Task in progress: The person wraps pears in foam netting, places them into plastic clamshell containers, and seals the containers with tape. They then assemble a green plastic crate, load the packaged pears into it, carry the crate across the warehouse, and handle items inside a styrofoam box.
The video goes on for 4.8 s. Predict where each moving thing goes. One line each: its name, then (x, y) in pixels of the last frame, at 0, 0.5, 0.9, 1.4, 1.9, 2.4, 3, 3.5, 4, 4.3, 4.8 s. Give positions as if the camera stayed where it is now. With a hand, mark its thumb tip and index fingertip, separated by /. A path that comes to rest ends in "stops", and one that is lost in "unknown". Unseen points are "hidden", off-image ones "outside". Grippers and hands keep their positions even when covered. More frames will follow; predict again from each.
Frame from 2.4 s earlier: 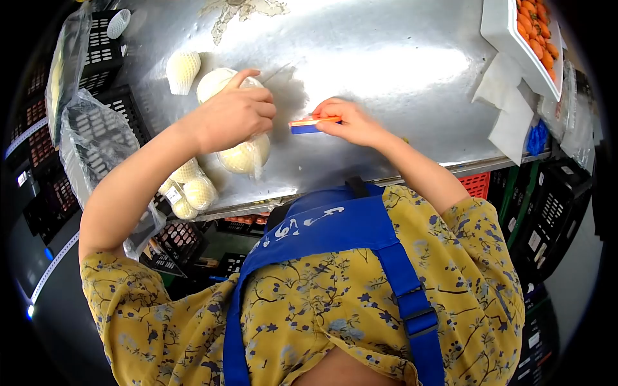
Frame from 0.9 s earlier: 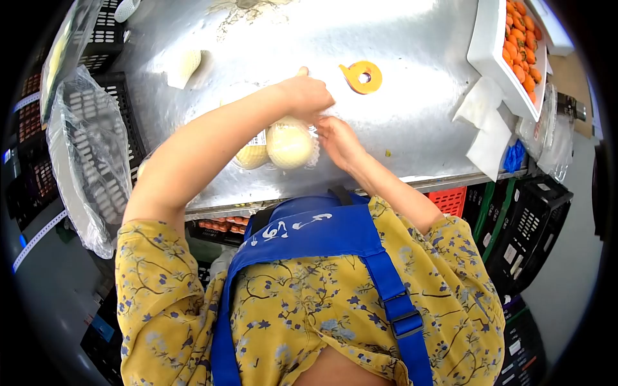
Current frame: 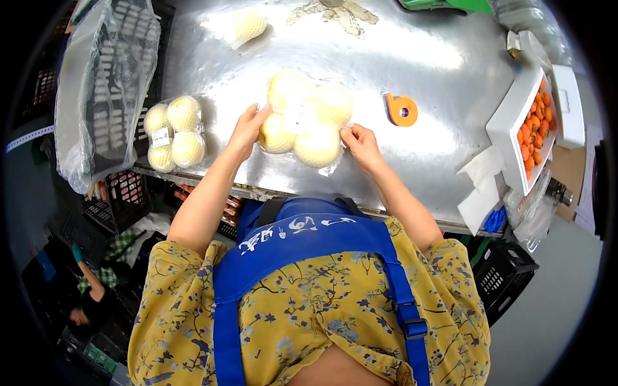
clear clamshell of four netted pears: (305, 118) (304, 116) (297, 118) (282, 121) (263, 117) (253, 115) hidden hidden hidden (378, 259) (378, 259)
black crate of packaged pears: hidden hidden hidden hidden (492, 302) (492, 302) (486, 286) (485, 288) (490, 292) (472, 294) (434, 337)
left hand: (270, 105)/(257, 107) (270, 103)/(259, 108) (261, 106)/(263, 104) (252, 141)/(257, 141) (228, 115)/(241, 113) (231, 129)/(227, 111) (515, 277)/(518, 270) (524, 266)/(524, 262) (520, 303)/(523, 293) (493, 343)/(499, 317) outside
right hand: (341, 132)/(343, 140) (344, 131)/(343, 139) (340, 133)/(340, 143) (333, 117)/(327, 126) (295, 176)/(311, 140) (418, 276)/(424, 271) (461, 345)/(459, 351) (466, 338)/(464, 338) (470, 342)/(470, 340) (473, 355)/(475, 352) (496, 373)/(495, 371)

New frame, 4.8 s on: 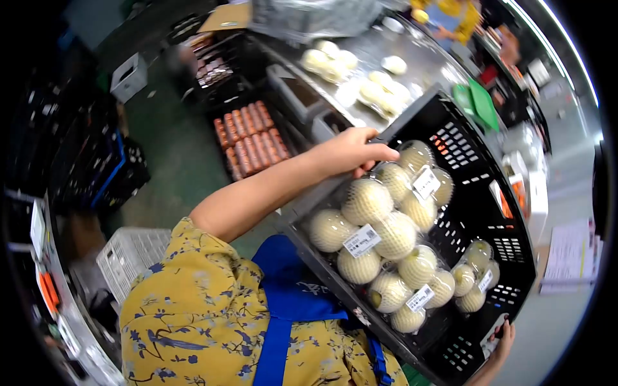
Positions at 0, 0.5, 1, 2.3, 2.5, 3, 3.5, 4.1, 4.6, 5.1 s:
black crate of packaged pears: (415, 236) (350, 201) (217, 164) (283, 141) (248, 190) (219, 207) (234, 201) (223, 195) (242, 211) (255, 211)
left hand: (396, 156)/(383, 150) (187, 255)/(195, 255) (68, 293)/(83, 278) (75, 320)/(88, 302) (101, 297)/(110, 297) (125, 253)/(123, 250) (137, 223)/(135, 224) (140, 198)/(139, 201) (137, 256)/(130, 252) (236, 287)/(237, 266)
right hand: (509, 320)/(505, 322) (506, 168)/(507, 173) (333, 27)/(333, 40) (306, 35)/(304, 50) (316, 80)/(317, 92) (335, 153)/(337, 161) (329, 195)/(347, 173) (301, 301)/(313, 283) (312, 341)/(316, 332) (343, 361)/(341, 357)

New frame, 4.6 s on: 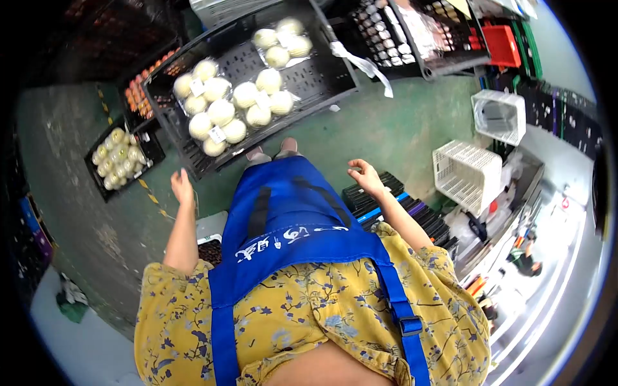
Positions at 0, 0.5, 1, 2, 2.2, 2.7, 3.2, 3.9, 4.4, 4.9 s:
green folding crate: hidden hidden hidden (543, 55) (543, 55) (543, 55) (543, 55) (542, 50) (553, 55) (537, 23)
left hand: (182, 169)/(176, 173) (269, 144)/(263, 127) (282, 136)/(270, 128) (397, 71)/(388, 69) (442, 57)/(434, 54) (511, 103)/(507, 103) (521, 50)/(517, 48) (533, 40)/(531, 38) (535, 32)/(531, 30) unknown
right hand: (349, 170)/(351, 163) (387, 193)/(385, 190) (380, 224)/(379, 221) (488, 157)/(487, 155) (497, 173)/(495, 173) (537, 134)/(535, 134) (549, 77)/(548, 76) (548, 55)/(550, 55) (562, 62)/(562, 59) unknown

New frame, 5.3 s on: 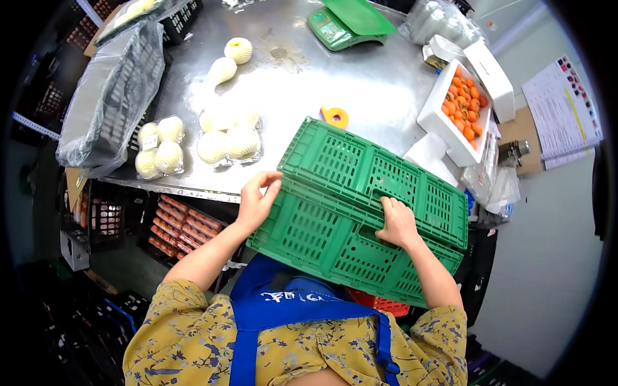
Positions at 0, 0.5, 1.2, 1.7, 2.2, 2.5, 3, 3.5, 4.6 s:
clear clamshell of four netted pears: (230, 133) (230, 133) (230, 133) (230, 133) (230, 133) (230, 133) (230, 133) (230, 133) (219, 126)
green folding crate: (362, 210) (355, 187) (359, 184) (361, 187) (346, 169) (349, 176) (364, 178) (357, 173) (357, 168)
left hand: (277, 183)/(278, 178) (343, 184)/(347, 168) (343, 252)/(338, 249) (326, 231)/(333, 220) (294, 143)/(285, 133) (293, 136)/(287, 129) (286, 138)/(290, 129) (281, 139)/(294, 117) (198, 127)/(201, 131)
right hand: (381, 230)/(384, 202) (388, 146)/(392, 131) (405, 92)/(416, 92) (407, 100)/(417, 94) (415, 110)/(418, 90) (372, 231)/(377, 221) (455, 217)/(461, 212) (458, 231)/(464, 207) (223, 101)/(254, 107)

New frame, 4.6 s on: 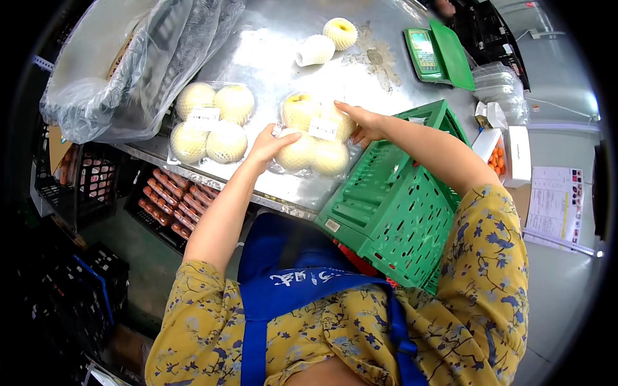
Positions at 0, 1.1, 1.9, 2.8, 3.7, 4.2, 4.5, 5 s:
clear clamshell of four netted pears: (315, 133) (423, 198) (410, 184) stops
clear clamshell of four netted pears: (211, 123) (211, 123) (212, 121) (425, 153) (435, 217) stops
green folding crate: (401, 203) (401, 203) (401, 203) (401, 203) (398, 211) (399, 206) (387, 200) (384, 202)
left hand: (301, 134)/(282, 125) (409, 208)/(398, 163) (175, 124)/(172, 136) (395, 234)/(337, 165) (397, 225)/(405, 190) (405, 226)/(398, 185) (416, 196)/(407, 159) (417, 176)/(409, 153)
right hand: (333, 106)/(349, 117) (447, 198)/(431, 186) (294, 110)/(291, 107) (495, 171)/(464, 135) (455, 226)/(445, 220) (451, 231)/(446, 228) (488, 255)/(497, 252) (479, 262)/(475, 261)

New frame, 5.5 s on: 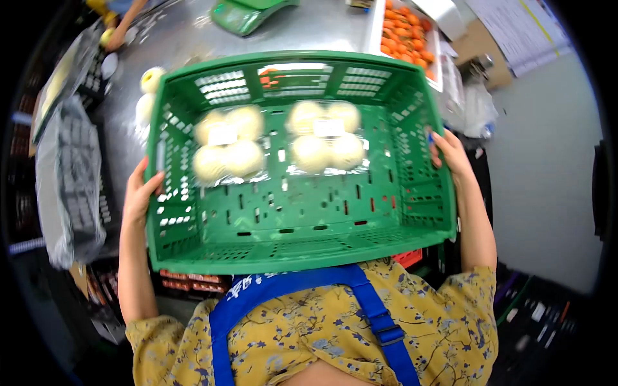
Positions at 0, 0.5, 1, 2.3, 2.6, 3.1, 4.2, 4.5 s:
clear clamshell of four netted pears: (229, 144) (196, 156) (186, 157) (220, 154) (211, 151) (206, 151) hidden hidden
clear clamshell of four netted pears: (325, 136) (282, 129) (269, 129) (308, 129) (292, 127) (283, 128) hidden hidden
green folding crate: (297, 169) (294, 163) (266, 165) (317, 154) (304, 146) (297, 147) (284, 151) (281, 153)
left hand: (163, 173)/(154, 155) (129, 193)/(127, 181) (123, 201)/(114, 190) (261, 215)/(253, 210) (244, 217)/(238, 214) (239, 218)/(233, 216) unknown
right hand: (433, 133)/(427, 134) (388, 108)/(384, 108) (444, 169)/(442, 175) (455, 159)/(452, 160) (452, 118)/(447, 116) (483, 121)/(477, 117) unknown

